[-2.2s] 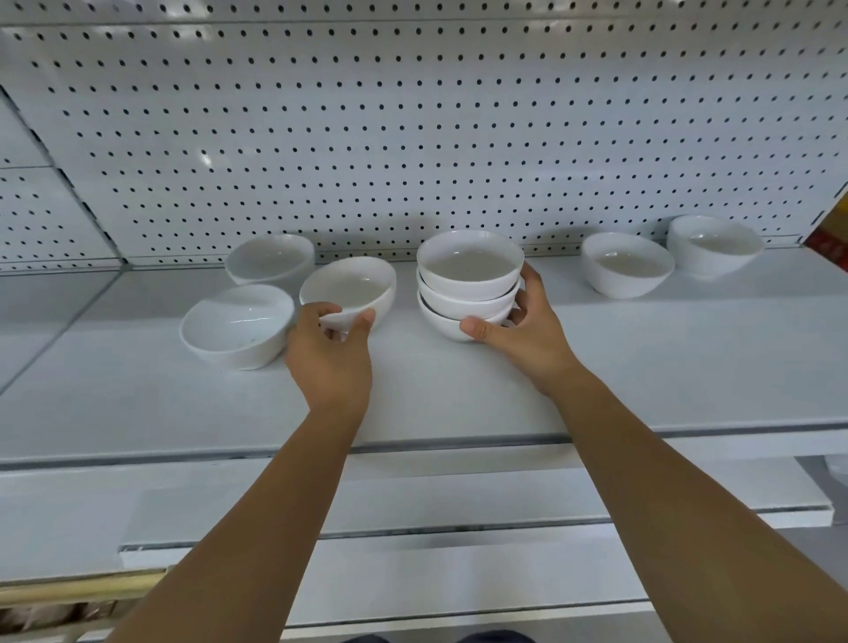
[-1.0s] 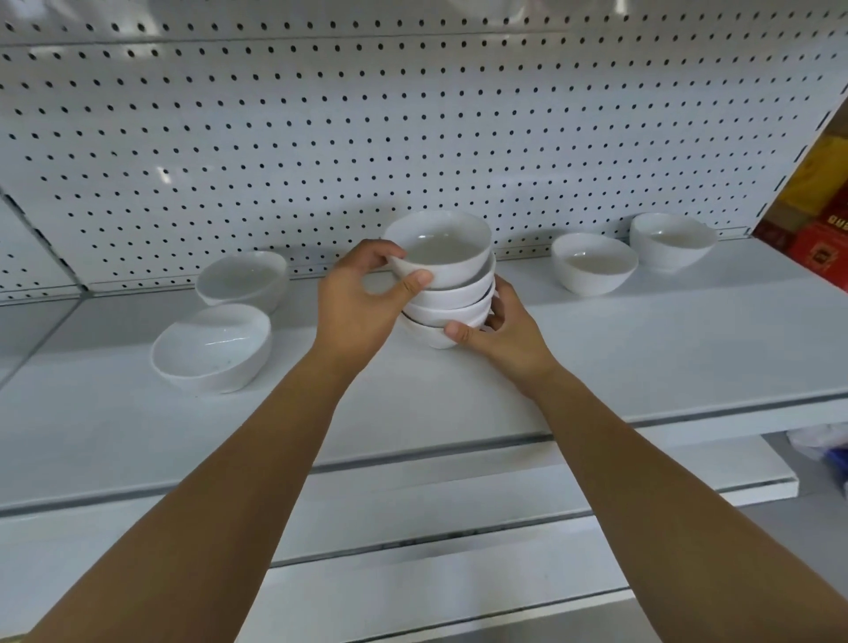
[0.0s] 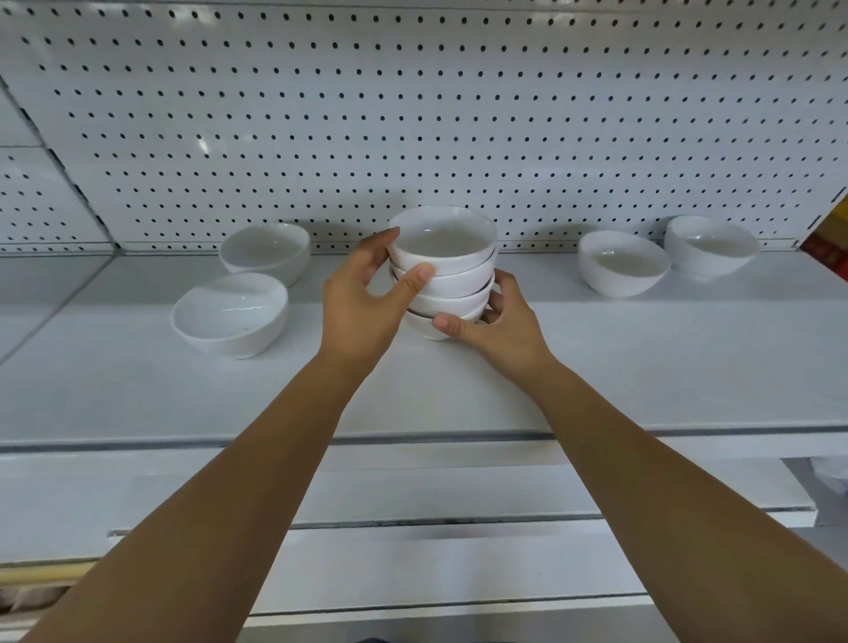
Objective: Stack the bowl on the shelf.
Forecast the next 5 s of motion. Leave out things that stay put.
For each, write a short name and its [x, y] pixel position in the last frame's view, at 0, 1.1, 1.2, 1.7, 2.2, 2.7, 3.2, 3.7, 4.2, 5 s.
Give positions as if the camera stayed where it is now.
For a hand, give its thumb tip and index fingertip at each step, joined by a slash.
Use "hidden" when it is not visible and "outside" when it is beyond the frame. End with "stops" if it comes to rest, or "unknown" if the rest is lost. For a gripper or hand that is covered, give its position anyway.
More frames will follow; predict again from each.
white ceramic bowl: [443, 241] [370, 242] stops
white ceramic bowl: [231, 314] [223, 311] [222, 311] [241, 203] [355, 174] [372, 198] [375, 202] [345, 201] stops
white ceramic bowl: [265, 252] [265, 252] [265, 252] [265, 252] [265, 252] [265, 252] [265, 252] [265, 252] [263, 250] [278, 124]
left hand: [426, 268]/[396, 232] [263, 331]/[217, 320] [261, 332]/[215, 323] [282, 255]/[238, 237] [376, 227]/[341, 206] [383, 249]/[355, 226] [364, 236]/[334, 195] [295, 268]/[257, 256] [266, 274]/[264, 269] [270, 176]/[261, 167]
right hand: [435, 321]/[475, 271] [385, 312]/[431, 263] [384, 311]/[431, 261] [381, 309]/[429, 260] [384, 311]/[428, 254] [382, 313]/[428, 255] [383, 314]/[430, 258] stops

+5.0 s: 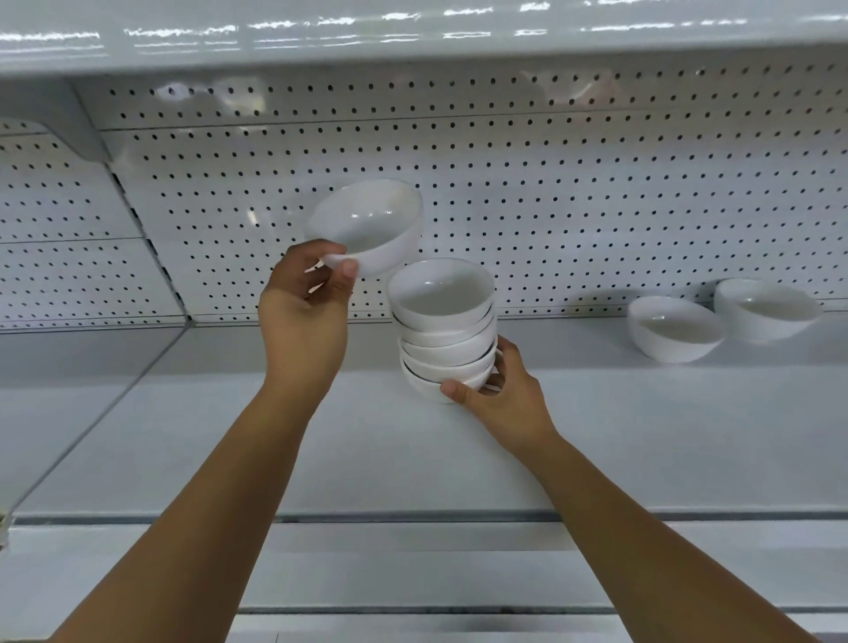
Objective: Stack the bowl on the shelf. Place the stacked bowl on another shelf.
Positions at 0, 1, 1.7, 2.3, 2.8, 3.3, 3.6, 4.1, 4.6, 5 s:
stack of three white bowls: [448, 370] [448, 370] [448, 370] [448, 370] [448, 370] [447, 370] [445, 366] [451, 370] [578, 384] outside
white ceramic bowl: [445, 337] [445, 337] [445, 337] [445, 337] [445, 337] [440, 327] [433, 326] [441, 325] [645, 350] outside
white ceramic bowl: [441, 294] [441, 294] [441, 294] [441, 294] [441, 294] [431, 309] [425, 305] [432, 298] [706, 327] hidden
white ceramic bowl: [366, 228] [441, 273] [444, 271] [444, 271] [444, 271] [442, 271] [443, 270] [448, 274] [581, 262] outside
left hand: [347, 266]/[340, 258] [422, 300]/[415, 291] [451, 331]/[394, 262] [450, 324]/[416, 278] [448, 326]/[418, 285] [446, 321]/[410, 280] [429, 290]/[409, 262] [415, 275]/[438, 286] [510, 254]/[569, 266] outside
right hand: [444, 385]/[480, 335] [443, 384]/[481, 335] [461, 359]/[482, 322] [466, 345]/[479, 304] [467, 356]/[480, 319] [459, 363]/[482, 316] [435, 403]/[479, 320] [436, 405]/[477, 332] [544, 417]/[600, 326] outside

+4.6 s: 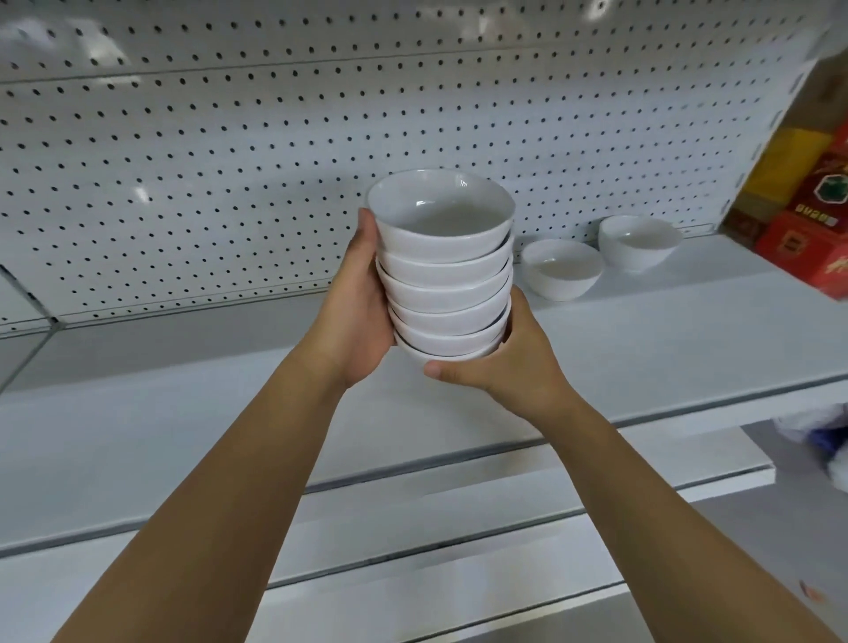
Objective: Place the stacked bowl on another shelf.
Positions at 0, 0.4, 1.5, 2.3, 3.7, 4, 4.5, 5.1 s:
stack of three white bowls: [449, 335] [710, 355] outside outside outside outside outside outside
white ceramic bowl: [447, 298] [768, 315] outside outside outside outside outside outside
white ceramic bowl: [445, 272] [764, 279] outside outside outside outside outside outside
white ceramic bowl: [441, 215] [791, 206] outside outside outside outside outside outside
left hand: [369, 213]/[436, 220] [677, 202]/[727, 210] outside outside outside outside outside outside
right hand: [428, 370]/[476, 275] [696, 397]/[760, 283] outside outside outside outside outside outside

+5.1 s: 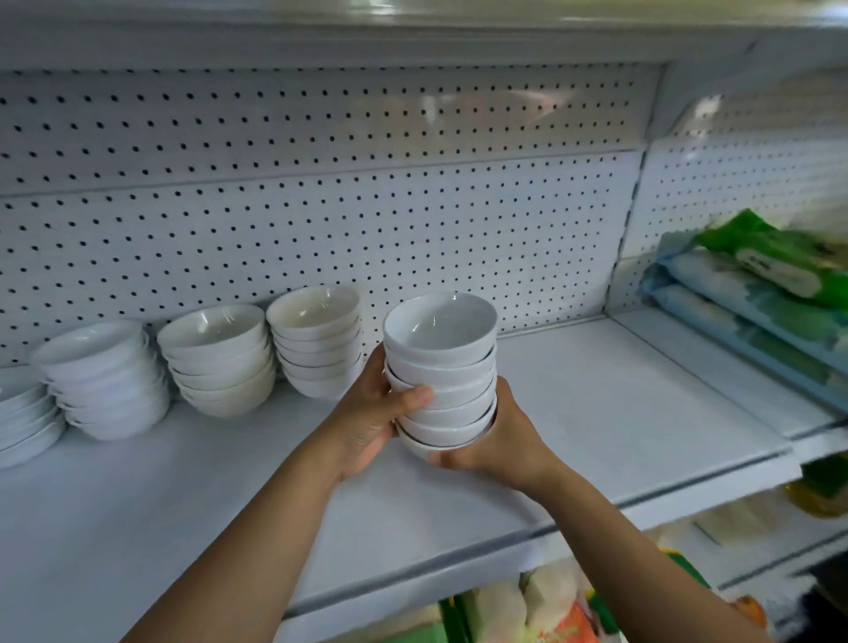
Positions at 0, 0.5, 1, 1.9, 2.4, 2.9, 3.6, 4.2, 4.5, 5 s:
stack of three white bowls: [445, 430] [435, 384] [418, 350] [408, 347] [408, 347] hidden hidden hidden hidden hidden
white ceramic bowl: [444, 395] [439, 349] [424, 317] [426, 322] hidden hidden hidden hidden hidden hidden
white ceramic bowl: [441, 375] [438, 332] [423, 302] [423, 307] hidden hidden hidden hidden hidden hidden
white ceramic bowl: [440, 329] [434, 296] [419, 271] [419, 283] hidden hidden hidden hidden hidden hidden
left hand: [438, 398]/[428, 342] [424, 350]/[396, 315] [400, 343]/[378, 302] [383, 450]/[339, 408] outside unknown
right hand: [438, 448]/[445, 381] [427, 406]/[431, 345] [405, 373]/[435, 321] [430, 428]/[442, 367] outside unknown

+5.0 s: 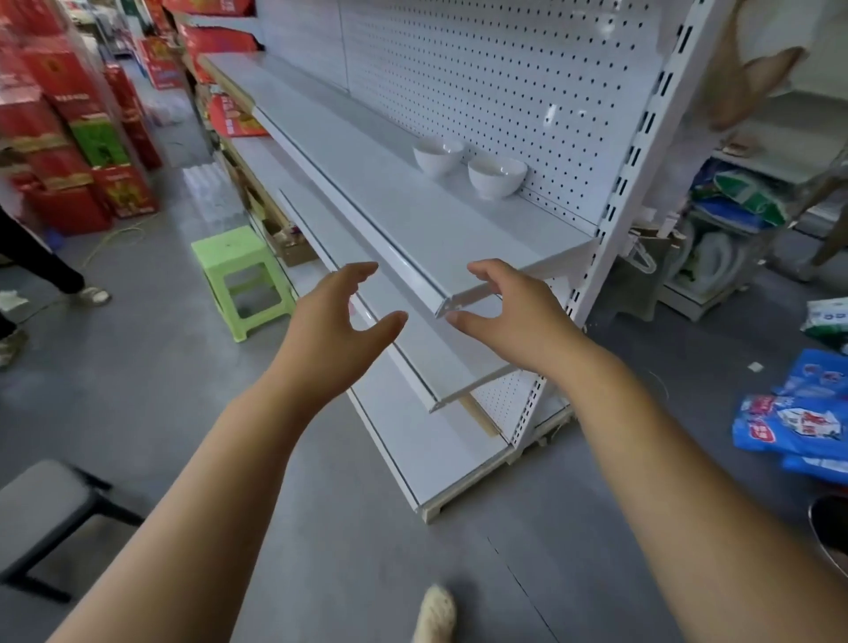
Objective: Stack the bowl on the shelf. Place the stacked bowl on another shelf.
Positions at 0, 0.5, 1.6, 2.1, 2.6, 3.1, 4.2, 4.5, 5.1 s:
white ceramic bowl: [439, 156] [439, 156] [439, 156] [439, 156] [439, 156] [436, 168] [323, 172] [336, 252] [512, 566]
white ceramic bowl: [497, 176] [497, 176] [487, 169] [454, 119] [440, 140] [442, 144] [327, 141] [347, 217] [584, 561]
left hand: [402, 311]/[374, 260] [376, 169]/[359, 143] [420, 140]/[421, 137] [414, 136]/[422, 147] [410, 128]/[418, 145] [420, 138]/[430, 143] [300, 140]/[312, 134] [307, 209]/[342, 207] [500, 475]/[584, 462]
right hand: [447, 310]/[467, 263] [415, 196]/[441, 175] [469, 169]/[492, 177] [440, 128]/[459, 127] [422, 147]/[446, 143] [422, 158]/[458, 144] [309, 166]/[351, 138] [310, 243]/[365, 216] [467, 555]/[625, 629]

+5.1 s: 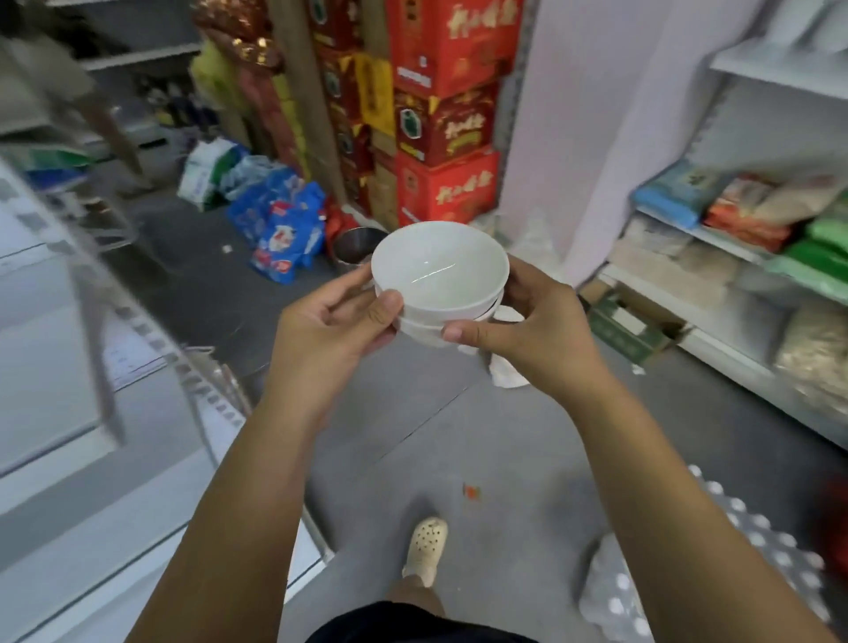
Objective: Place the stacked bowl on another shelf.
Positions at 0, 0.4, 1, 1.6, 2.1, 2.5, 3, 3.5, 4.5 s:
white ceramic bowl: [439, 326] [558, 177] [818, 128] outside outside outside outside outside outside
white ceramic bowl: [440, 270] [573, 145] outside outside outside outside outside outside outside
left hand: [397, 299]/[377, 264] [536, 151]/[532, 127] [821, 74]/[809, 69] outside outside outside outside outside outside
right hand: [445, 337]/[470, 255] [562, 183]/[610, 149] [831, 125]/outside outside outside outside outside outside outside

